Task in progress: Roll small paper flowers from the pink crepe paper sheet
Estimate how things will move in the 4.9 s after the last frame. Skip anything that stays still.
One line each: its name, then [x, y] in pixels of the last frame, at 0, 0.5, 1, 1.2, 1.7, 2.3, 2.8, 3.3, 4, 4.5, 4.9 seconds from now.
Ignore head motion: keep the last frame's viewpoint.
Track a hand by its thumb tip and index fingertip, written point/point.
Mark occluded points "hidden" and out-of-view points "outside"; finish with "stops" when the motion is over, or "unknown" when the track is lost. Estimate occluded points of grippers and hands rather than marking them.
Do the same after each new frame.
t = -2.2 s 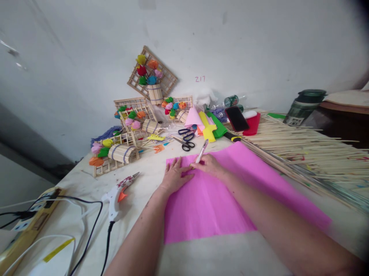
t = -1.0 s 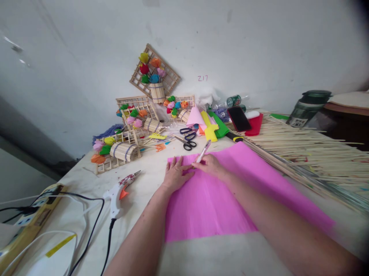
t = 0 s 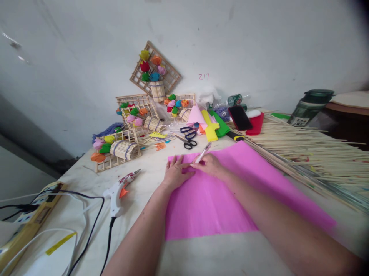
white pen: [203, 153] [204, 152] [212, 161] [209, 170] [213, 167] [218, 164] [217, 165] [217, 161] stops
small yellow petal template: hidden hidden [194, 164] [194, 164] [198, 157] [201, 161] stops
right hand: [192, 165]/[193, 163] [193, 164]/[194, 164] [198, 158]/[194, 156] [197, 166]/[192, 163] [200, 158]/[195, 156] [202, 162]/[198, 160] [203, 165]/[198, 163] [207, 161]/[199, 159] stops

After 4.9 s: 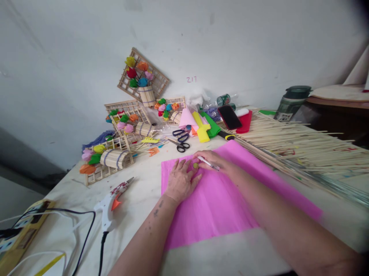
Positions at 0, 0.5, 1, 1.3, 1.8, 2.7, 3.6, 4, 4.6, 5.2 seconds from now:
white pen: [209, 163] [209, 163] [209, 162] [211, 153] [210, 157] [205, 151] [198, 149] stops
left hand: [200, 176]/[199, 168] [199, 176]/[199, 169] [199, 176]/[199, 168] [198, 176]/[198, 167] [199, 177]/[198, 165] [203, 183]/[198, 166] unknown
right hand: [199, 165]/[193, 160] [199, 165]/[194, 159] [199, 164]/[193, 159] [199, 154]/[195, 153] [200, 157]/[195, 155] [194, 161]/[193, 159] [191, 161]/[194, 164] stops

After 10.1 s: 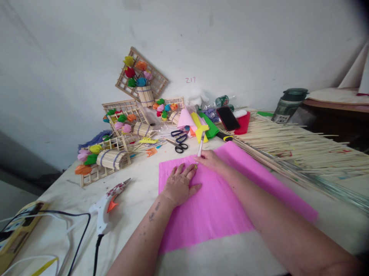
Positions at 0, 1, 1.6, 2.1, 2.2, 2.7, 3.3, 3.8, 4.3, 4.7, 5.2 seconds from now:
white pen: [201, 145] [202, 147] [201, 150] [200, 150] [199, 150] [199, 151] [199, 152] [204, 149] [206, 158] [205, 158] [190, 169]
small yellow petal template: [194, 167] [194, 167] [194, 167] [194, 167] [194, 167] [194, 167] [194, 167] [194, 167] [184, 160] [185, 162] [183, 163]
left hand: [201, 185]/[198, 168] [197, 182]/[198, 168] [194, 180]/[191, 163] [195, 180]/[192, 163] [195, 180]/[192, 163] [195, 180]/[188, 157] [194, 181]/[187, 158] [195, 181]/[190, 158] [195, 181]/[188, 160] [197, 194]/[187, 173] [198, 208]/[189, 182]
right hand: [194, 158]/[198, 161] [195, 161]/[198, 164] [194, 164]/[194, 166] [193, 165]/[194, 166] [194, 164]/[194, 166] [191, 166]/[192, 168] [191, 166]/[193, 167] [193, 159]/[192, 161] [195, 158]/[194, 155] [195, 161]/[194, 156] [185, 162]/[181, 159]

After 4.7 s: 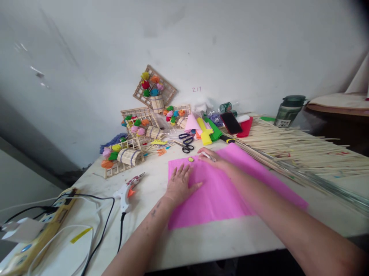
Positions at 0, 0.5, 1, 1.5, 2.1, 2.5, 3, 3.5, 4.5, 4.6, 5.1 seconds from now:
white pen: [209, 156] [196, 167] [195, 169] [179, 187] [183, 187] [178, 190] [179, 189] [179, 189] [178, 192] stops
small yellow petal template: [191, 159] [189, 160] [189, 161] [183, 170] [174, 184] [174, 183] [175, 182] [175, 182] [171, 184] stops
left hand: [202, 185]/[193, 168] [202, 196]/[194, 176] [205, 198]/[196, 179] [159, 178]/[159, 174] [174, 185]/[169, 180] [173, 183]/[169, 180] [175, 183]/[171, 181] [176, 184]/[173, 185] [169, 181]/[168, 182] [169, 182]/[168, 182] [168, 181]/[167, 176]
right hand: [200, 158]/[199, 155] [191, 160]/[188, 157] [191, 160]/[188, 159] [175, 177]/[172, 174] [179, 180]/[175, 176] [178, 181]/[174, 178] [180, 182]/[175, 177] [180, 181]/[176, 176] [178, 183]/[174, 180] stops

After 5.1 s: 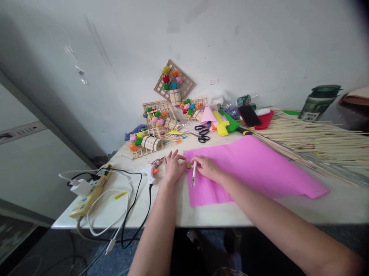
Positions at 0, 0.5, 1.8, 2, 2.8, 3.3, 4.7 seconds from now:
white pen: [194, 173] [200, 159] [203, 148] [203, 150] [198, 150] [195, 152] [191, 151]
right hand: [194, 166]/[191, 165] [197, 158]/[196, 158] [191, 153]/[191, 158] [191, 156]/[190, 157] [188, 158]/[191, 162] [185, 160]/[190, 163] [184, 161]/[188, 162]

